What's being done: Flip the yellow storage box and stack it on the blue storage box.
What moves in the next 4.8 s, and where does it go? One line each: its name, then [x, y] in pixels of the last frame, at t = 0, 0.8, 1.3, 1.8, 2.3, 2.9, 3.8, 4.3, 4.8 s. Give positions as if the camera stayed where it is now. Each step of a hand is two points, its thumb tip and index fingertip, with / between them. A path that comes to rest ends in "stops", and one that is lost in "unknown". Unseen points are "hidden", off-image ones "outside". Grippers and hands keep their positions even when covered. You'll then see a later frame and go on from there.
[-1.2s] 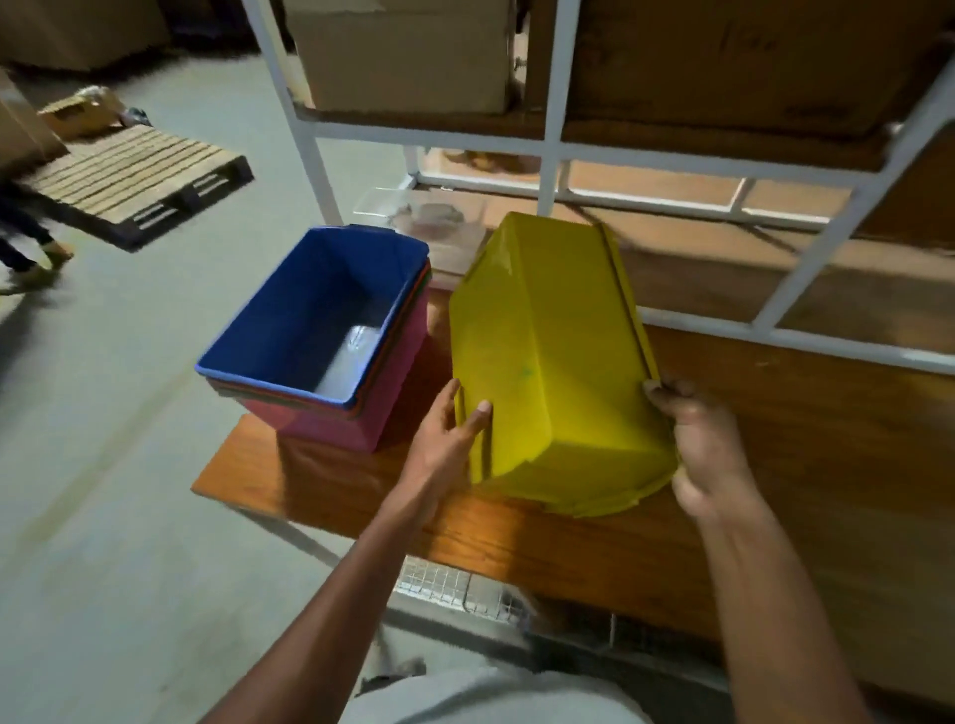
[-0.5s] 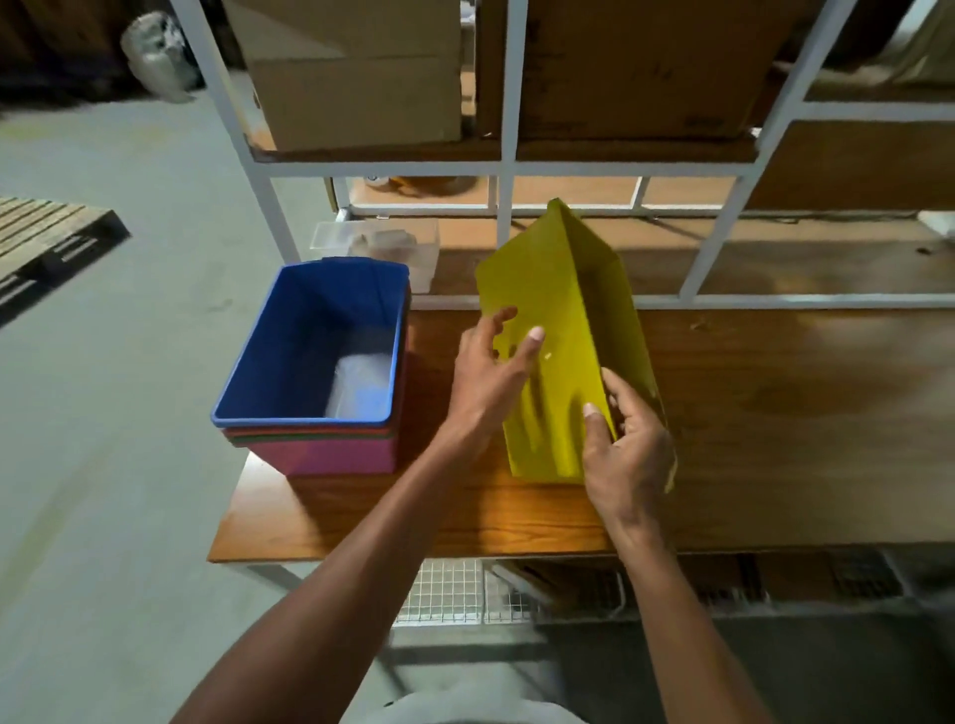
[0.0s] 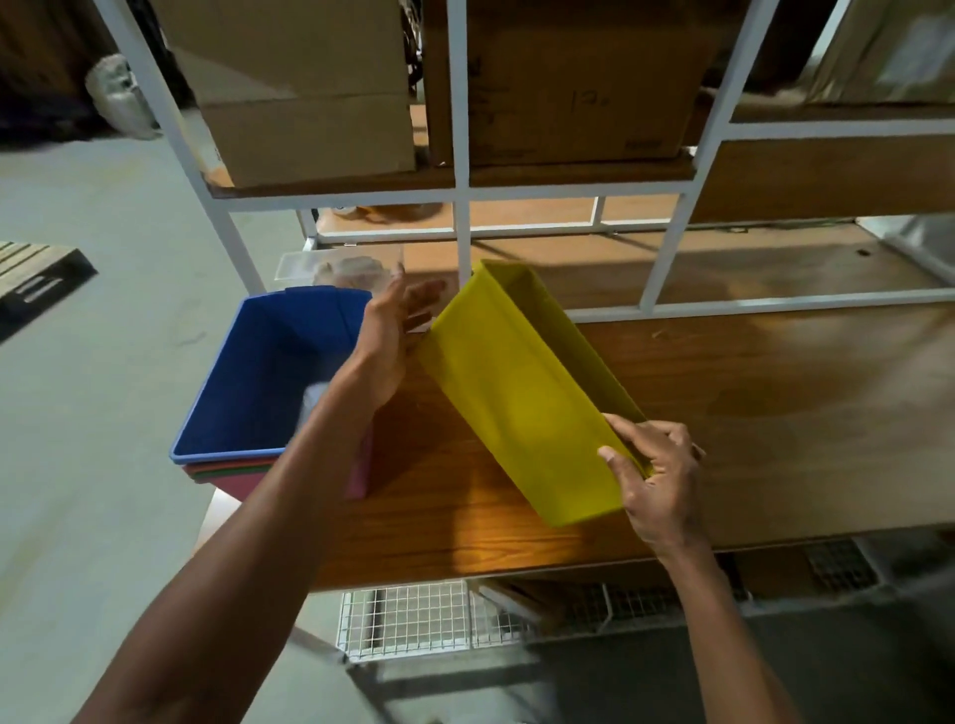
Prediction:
yellow plastic storage box: [534, 391] [561, 344] [528, 339] [499, 393] [448, 370] [273, 323] [271, 328] [270, 336] [282, 358]
left hand: [403, 270]/[444, 289] [458, 357]/[452, 371] [413, 379]/[422, 403] [415, 350]/[412, 354] [327, 313]/[348, 317] [137, 264]/[163, 262] [163, 298]/[184, 292] [163, 302]/[182, 296] [188, 342]/[203, 336]
right hand: [607, 449]/[611, 413] [648, 381]/[659, 379] [601, 371]/[597, 364] [583, 369]/[577, 348] [552, 319]/[530, 318] [370, 271]/[367, 273] [346, 285]/[350, 280] [347, 299]/[352, 295] [355, 332]/[346, 331]

